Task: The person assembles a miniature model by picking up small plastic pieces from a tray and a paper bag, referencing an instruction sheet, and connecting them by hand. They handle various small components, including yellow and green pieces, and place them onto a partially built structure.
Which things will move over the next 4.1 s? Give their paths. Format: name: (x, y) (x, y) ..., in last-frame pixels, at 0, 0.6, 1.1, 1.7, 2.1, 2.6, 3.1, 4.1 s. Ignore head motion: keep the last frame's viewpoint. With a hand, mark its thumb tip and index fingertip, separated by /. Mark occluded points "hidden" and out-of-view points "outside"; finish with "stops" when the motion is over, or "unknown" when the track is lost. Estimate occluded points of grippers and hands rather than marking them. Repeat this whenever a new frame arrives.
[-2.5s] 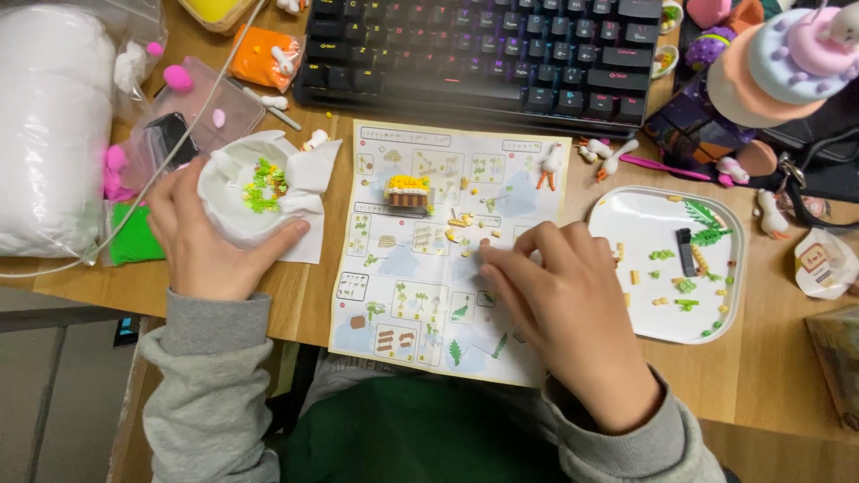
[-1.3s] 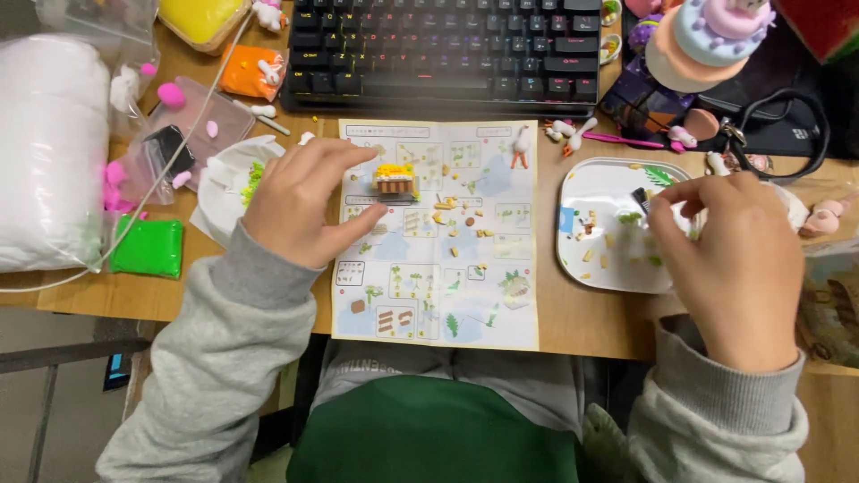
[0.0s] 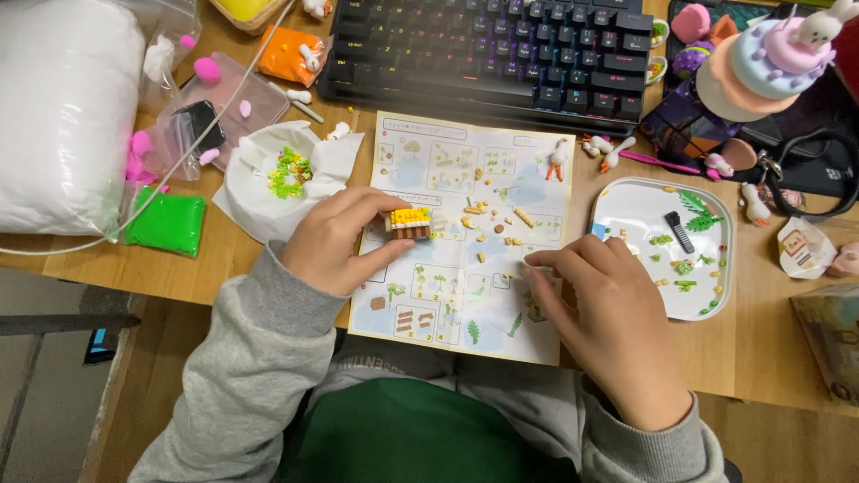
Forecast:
yellow and brown brick model: (409, 223) (409, 224) (391, 169) (393, 167) (386, 155) stops
long tan brick strip: (523, 217) (523, 217) (523, 217) (523, 217) (523, 217) (523, 217) (523, 217) (486, 218)
left hand: (410, 245)/(405, 207) (412, 246)/(407, 208) (383, 185)/(381, 148) (394, 194)/(390, 144) (370, 181)/(378, 129) (433, 294)/(449, 255) (464, 275)/(465, 251) (468, 233)/(476, 203)
right hand: (531, 276)/(531, 264) (467, 308)/(468, 289) (485, 300)/(484, 281) (499, 300)/(514, 273) (500, 299)/(516, 272) (518, 265)/(519, 260) (515, 251)/(520, 248) (499, 221)/(507, 206)

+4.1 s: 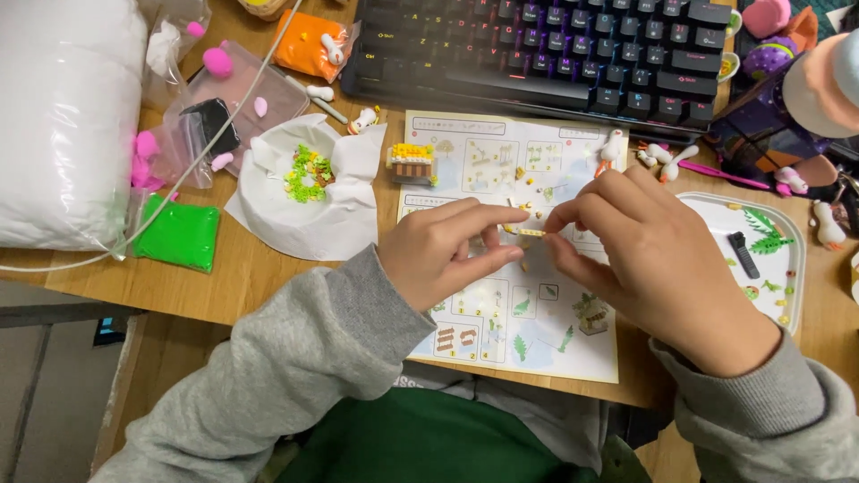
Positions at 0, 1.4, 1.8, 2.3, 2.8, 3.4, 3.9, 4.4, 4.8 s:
long tan brick strip: (528, 232) (498, 223) (495, 231) (497, 233) (495, 234) (493, 235) (493, 233) (500, 233) (505, 232)
left hand: (515, 256)/(524, 221) (488, 219)/(482, 221) (490, 226)/(490, 225) (492, 230)/(491, 228) (490, 230)/(488, 230) (488, 227)/(486, 232) (486, 228)/(485, 230) (491, 226)/(490, 228) (501, 225)/(499, 221)
right hand: (549, 242)/(560, 226) (559, 229)/(561, 216) (549, 229)/(550, 213) (544, 212)/(537, 198) (534, 224)/(535, 211) (615, 188)/(618, 199) (561, 224)/(559, 202) (543, 219)/(548, 204) (526, 227)/(528, 216)

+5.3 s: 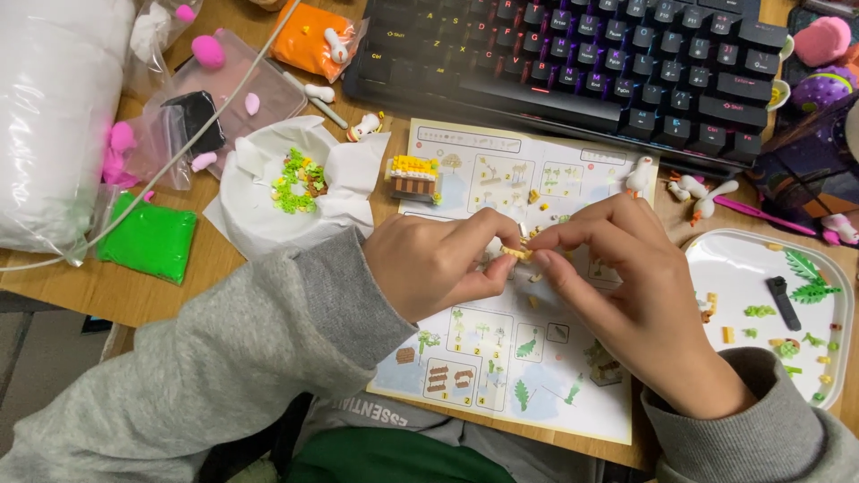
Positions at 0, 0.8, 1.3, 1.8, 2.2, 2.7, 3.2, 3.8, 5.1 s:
long tan brick strip: (514, 252) (513, 255) (516, 255) (527, 263) (530, 273) (527, 266) (526, 266) (529, 260) (521, 261)
left hand: (509, 255)/(505, 244) (512, 251)/(502, 248) (517, 251)/(502, 245) (518, 251)/(499, 261) (521, 263)/(502, 264) (527, 269)/(514, 254) (527, 271)/(509, 254) (527, 267)/(518, 246) (521, 271)/(517, 244)
right hand: (539, 258)/(532, 248) (531, 257)/(533, 248) (531, 254)/(537, 247) (535, 274)/(543, 254) (539, 280)/(548, 259) (549, 272)/(544, 255) (545, 272)/(541, 261) (556, 270)/(546, 246) (541, 278)/(545, 258)

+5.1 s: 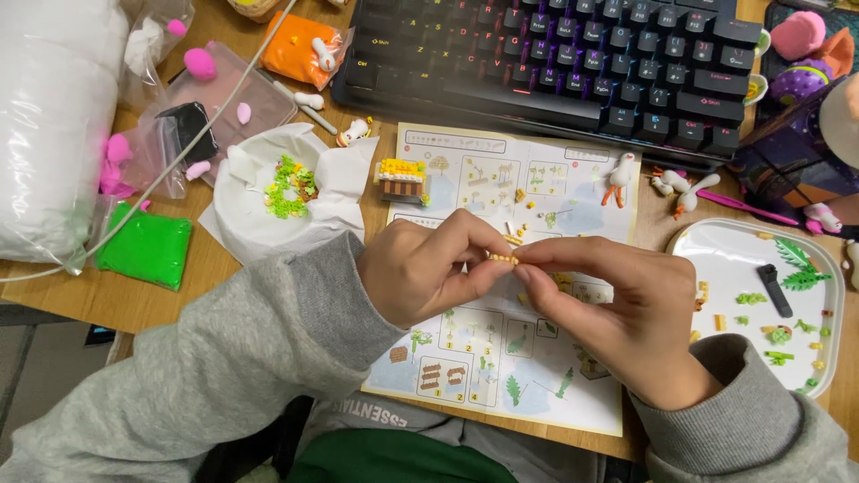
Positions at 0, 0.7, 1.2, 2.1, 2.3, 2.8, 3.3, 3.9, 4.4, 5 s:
long tan brick strip: (503, 259) (512, 253) (516, 255) (513, 279) (515, 279) (512, 259) (504, 258) (498, 227) (477, 201) (425, 166)
left hand: (504, 268)/(500, 243) (499, 264)/(506, 245) (501, 260)/(507, 254) (507, 280)/(505, 283) (506, 280)/(507, 283) (504, 269)/(504, 263) (498, 267)/(497, 266) (494, 237)/(495, 236) (464, 203)/(477, 211) (415, 165)/(428, 185)
right hand: (523, 274)/(526, 256) (529, 275)/(526, 247) (533, 268)/(529, 252) (526, 288)/(521, 281) (526, 288)/(526, 282) (522, 277)/(523, 259) (513, 279)/(516, 269) (548, 256)/(542, 236) (550, 259)/(545, 243) (551, 229)/(562, 219)

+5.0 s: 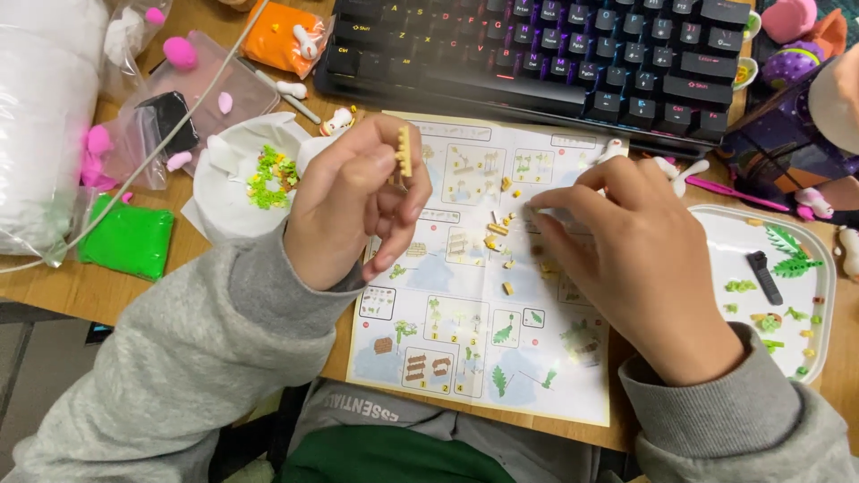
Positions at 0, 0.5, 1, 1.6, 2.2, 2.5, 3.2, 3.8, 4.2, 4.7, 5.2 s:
long tan brick strip: (404, 152) (483, 249) (488, 234) (489, 234) (490, 236) (489, 234) (489, 228) (489, 230) (489, 231) (492, 254) (491, 273)
left hand: (393, 150)/(408, 171) (469, 246)/(479, 255) (472, 237)/(486, 240) (476, 239)/(487, 242) (476, 242)/(487, 242) (476, 241)/(486, 241) (477, 231)/(488, 237) (479, 232)/(486, 239) (477, 234)/(490, 237) (481, 260)/(492, 263) (479, 279)/(489, 287)
right hand: (538, 218)/(549, 207) (533, 206)/(544, 207) (530, 221)/(528, 231) (503, 231)/(504, 241) (506, 244)/(502, 241) (500, 250)/(499, 248) (501, 238)/(507, 228) (505, 242)/(504, 227) (507, 241)/(505, 227) (509, 261)/(503, 254) (509, 277)/(500, 270)

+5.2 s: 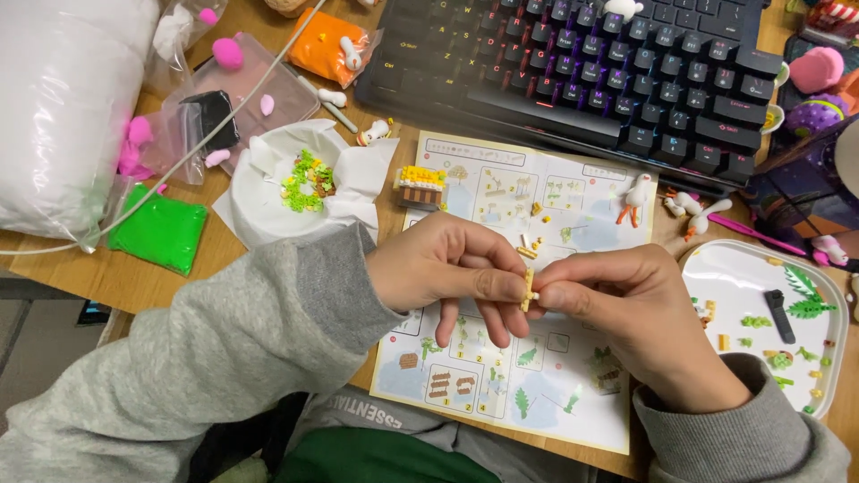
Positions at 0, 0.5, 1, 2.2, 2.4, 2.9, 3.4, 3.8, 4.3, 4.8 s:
long tan brick strip: (528, 288) (527, 287) (532, 264) (531, 264) (535, 261) (501, 216) (498, 231) (519, 271) stops
tiny yellow brick: (545, 219) (545, 219) (545, 219) (545, 219) (545, 219) (545, 219) (545, 219) (545, 219) (526, 237) (537, 246)
left hand: (521, 294)/(526, 302) (523, 287)/(526, 293) (526, 266)/(532, 270) (522, 271)/(532, 275) (522, 271)/(535, 272) (497, 224)/(503, 231) (496, 231)/(499, 246) (510, 285)/(506, 289) stops
right hand: (543, 294)/(533, 286) (543, 288)/(534, 282) (546, 276)/(546, 268) (540, 284)/(542, 274) (543, 281)/(546, 274) (590, 252)/(580, 239) (569, 246)/(564, 224) (552, 229)/(552, 213) (536, 251)/(535, 235) (543, 248)/(554, 239)

